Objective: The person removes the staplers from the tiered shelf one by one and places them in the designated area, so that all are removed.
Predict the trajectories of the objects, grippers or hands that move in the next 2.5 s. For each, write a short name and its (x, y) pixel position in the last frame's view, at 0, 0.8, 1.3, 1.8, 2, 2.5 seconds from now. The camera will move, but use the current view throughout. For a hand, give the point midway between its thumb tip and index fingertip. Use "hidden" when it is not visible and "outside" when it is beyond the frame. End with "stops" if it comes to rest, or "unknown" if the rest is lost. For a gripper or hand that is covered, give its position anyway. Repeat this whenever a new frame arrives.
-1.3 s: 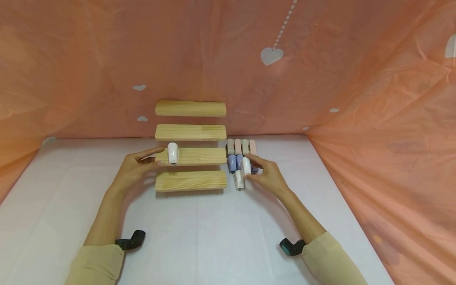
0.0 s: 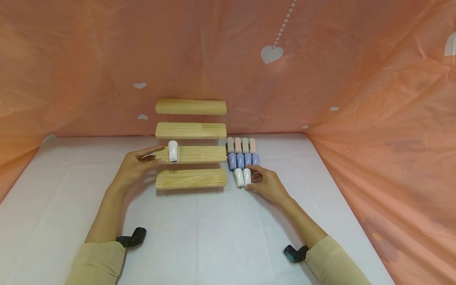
right hand: (243, 177) (234, 163) (215, 156) (198, 153) (190, 152) (175, 151)

